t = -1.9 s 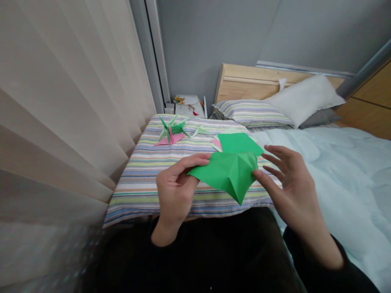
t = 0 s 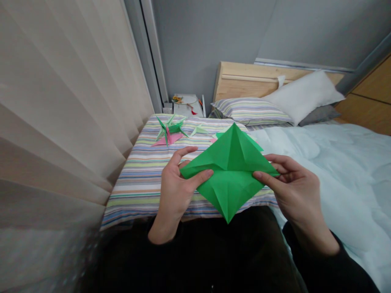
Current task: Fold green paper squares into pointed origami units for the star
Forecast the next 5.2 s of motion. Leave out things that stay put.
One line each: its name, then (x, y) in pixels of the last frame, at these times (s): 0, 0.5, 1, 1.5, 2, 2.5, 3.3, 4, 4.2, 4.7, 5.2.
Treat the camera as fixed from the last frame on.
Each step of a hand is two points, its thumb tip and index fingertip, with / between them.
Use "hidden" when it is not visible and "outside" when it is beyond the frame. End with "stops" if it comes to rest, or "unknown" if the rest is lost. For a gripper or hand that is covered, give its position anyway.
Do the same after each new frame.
creased green origami paper: (230, 171) (233, 171) (233, 170) (232, 172) (224, 175) (227, 186) (204, 226) (178, 175) (187, 165) (191, 161) (209, 116)
left hand: (213, 171)/(197, 149) (204, 166)/(205, 158) (210, 179)/(216, 167) (207, 169)/(197, 165) (209, 166)/(203, 167) (208, 161)/(204, 167) (232, 193)/(219, 172) (226, 121)/(213, 124) (210, 105)/(202, 109) (210, 126)/(207, 129) (198, 117)/(198, 121)
right hand: (252, 171)/(260, 158) (260, 166)/(260, 164) (267, 168)/(260, 166) (269, 169)/(257, 159) (233, 169)/(233, 169) (224, 174)/(232, 171) (222, 200)/(224, 192) (236, 123)/(238, 127) (206, 108)/(210, 118) (202, 149)/(203, 146) (222, 115)/(224, 118)

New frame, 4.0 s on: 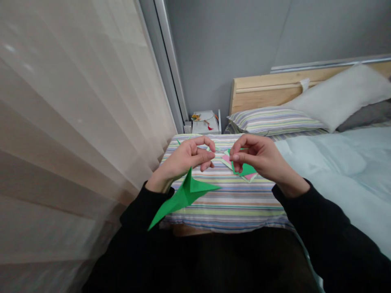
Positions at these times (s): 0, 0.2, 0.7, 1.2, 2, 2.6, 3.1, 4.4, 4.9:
creased green origami paper: (186, 194) (199, 182) (203, 178) (218, 137) (207, 137) (208, 136) (208, 153) (209, 161) (210, 163)
left hand: (220, 153)/(214, 152) (216, 131)/(211, 133) (221, 145)/(219, 147) (209, 138)/(210, 141) (211, 137)/(208, 139) (205, 136)/(204, 137) (218, 147)/(219, 144) (219, 147)/(220, 153) (218, 153)/(215, 155)
right hand: (228, 155)/(234, 155) (210, 137)/(216, 142) (213, 166)/(214, 163) (229, 136)/(232, 139) (226, 146)/(219, 142) (223, 145)/(220, 144) (219, 147)/(221, 149) (217, 150)/(222, 153) (216, 150)/(222, 151)

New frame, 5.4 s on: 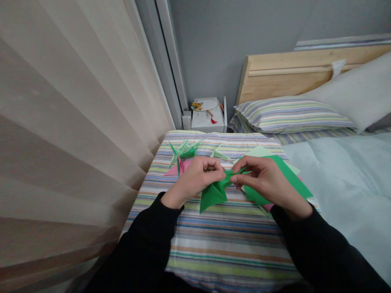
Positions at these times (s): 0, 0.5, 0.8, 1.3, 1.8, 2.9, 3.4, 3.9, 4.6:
creased green origami paper: (216, 190) (220, 198) (225, 196) (234, 146) (214, 153) (214, 159) (210, 157) (207, 154) (205, 153)
left hand: (229, 176)/(222, 181) (233, 178)/(229, 183) (228, 176)/(232, 176) (221, 169)/(221, 169) (230, 158)/(224, 157) (230, 160)/(219, 159) (224, 159)/(217, 157) (223, 155)/(215, 155) (225, 155)/(216, 154)
right hand: (226, 182)/(233, 178) (229, 177)/(234, 177) (230, 176)/(234, 175) (250, 151)/(255, 157) (232, 161)/(232, 167) (228, 164)/(232, 173) (225, 166)/(230, 174) (222, 167)/(229, 171) (224, 164)/(234, 167)

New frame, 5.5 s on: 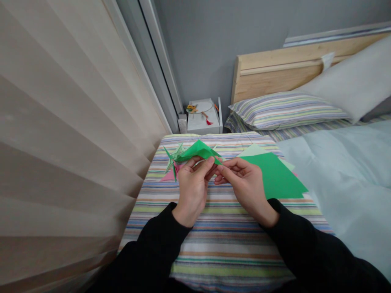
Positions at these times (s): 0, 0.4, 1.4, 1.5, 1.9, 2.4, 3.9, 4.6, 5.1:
creased green origami paper: (198, 151) (191, 149) (199, 142) (198, 142) (198, 142) (203, 143) (198, 154) (202, 150) (203, 154)
left hand: (218, 157)/(209, 158) (211, 153)/(202, 156) (221, 159)/(211, 156) (221, 159)/(211, 157) (220, 159)/(212, 158) (223, 160)/(208, 156) (218, 159)/(210, 160) (218, 160)/(207, 155) (222, 163)/(211, 160)
right hand: (216, 165)/(221, 170) (218, 164)/(222, 170) (216, 167)/(218, 177) (216, 168)/(217, 177) (213, 170)/(216, 177) (214, 169)/(218, 175) (214, 170)/(219, 178) stops

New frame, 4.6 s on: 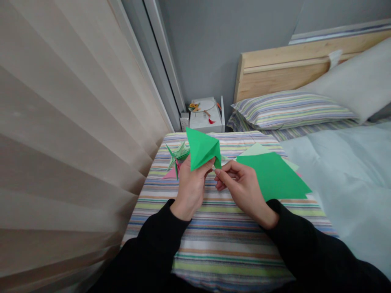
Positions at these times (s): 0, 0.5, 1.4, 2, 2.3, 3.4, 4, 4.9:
creased green origami paper: (203, 148) (204, 153) (208, 155) (207, 158) (206, 154) (209, 150) (207, 159) (209, 159)
left hand: (220, 159)/(209, 154) (224, 162)/(213, 159) (221, 160)/(213, 160) (224, 162)/(217, 169) (219, 161)/(216, 161) (225, 159)/(222, 165) (225, 157)/(222, 164) (226, 162)/(215, 173)
right hand: (213, 171)/(219, 179) (215, 171)/(220, 179) (215, 171)/(221, 179) (217, 168)/(216, 176) (217, 166)/(218, 176) (223, 166)/(220, 172) (217, 167)/(217, 175) (214, 168)/(219, 175)

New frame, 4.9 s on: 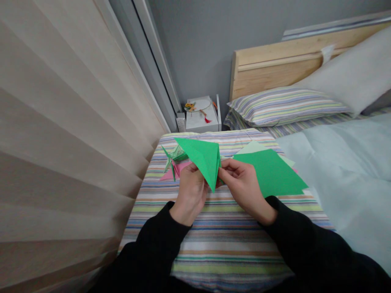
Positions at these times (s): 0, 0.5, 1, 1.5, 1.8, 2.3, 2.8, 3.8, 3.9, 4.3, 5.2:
creased green origami paper: (205, 159) (205, 147) (204, 173) (239, 192) (233, 197) (232, 191) (235, 190) (238, 187) (237, 187) (239, 187) (231, 194)
left hand: (221, 162)/(211, 174) (211, 155)/(205, 158) (199, 148)/(203, 148) (227, 167)/(223, 171) (226, 166)/(217, 171) (226, 166)/(218, 167) (224, 163)/(218, 167) (222, 162)/(219, 167) (221, 163)/(220, 167) (221, 164)/(220, 168) (226, 166)/(217, 168)
right hand: (210, 168)/(215, 175) (225, 155)/(228, 160) (230, 173)/(236, 176) (222, 169)/(229, 172) (220, 172)/(224, 178) (222, 169)/(226, 178) (221, 167)/(224, 177) (223, 165)/(225, 176) (224, 166)/(226, 175) (222, 166)/(224, 175) (216, 170)/(219, 176)

